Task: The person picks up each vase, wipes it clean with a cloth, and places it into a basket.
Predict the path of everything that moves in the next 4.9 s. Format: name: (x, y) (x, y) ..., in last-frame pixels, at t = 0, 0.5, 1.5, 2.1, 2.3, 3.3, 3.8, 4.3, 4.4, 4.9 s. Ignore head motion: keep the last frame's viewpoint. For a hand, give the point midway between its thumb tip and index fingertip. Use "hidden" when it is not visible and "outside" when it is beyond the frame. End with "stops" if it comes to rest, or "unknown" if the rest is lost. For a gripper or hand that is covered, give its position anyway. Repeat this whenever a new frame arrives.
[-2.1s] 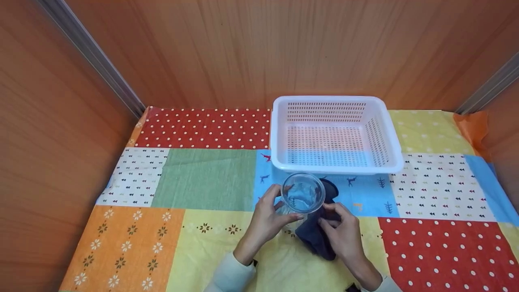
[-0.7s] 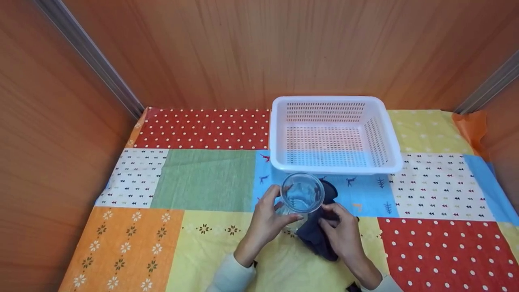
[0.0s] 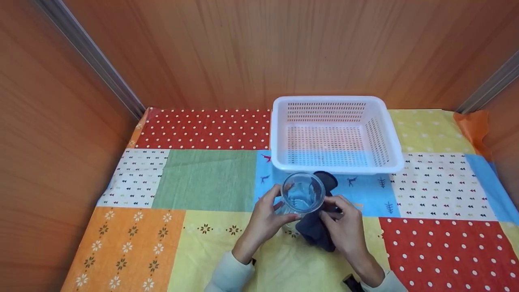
dark gray cloth: (316, 220) (317, 223) (316, 220) (318, 227) (319, 230) (317, 222) (318, 228) (320, 231) (320, 231) (316, 221)
right hand: (316, 206) (317, 213) (315, 206) (317, 216) (317, 219) (316, 210) (317, 217) (318, 219) (318, 219) (316, 208)

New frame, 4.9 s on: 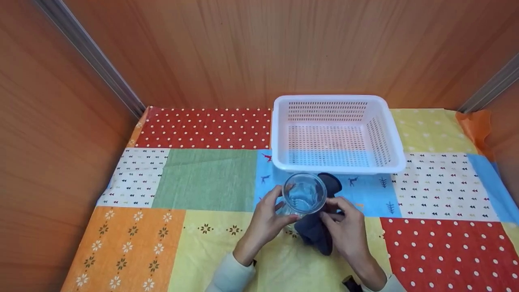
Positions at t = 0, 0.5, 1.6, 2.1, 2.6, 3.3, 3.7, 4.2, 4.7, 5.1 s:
right hand: (317, 208) (318, 214) (317, 210) (318, 218) (318, 211) (320, 214) (317, 216) (312, 217) (312, 215) (314, 209)

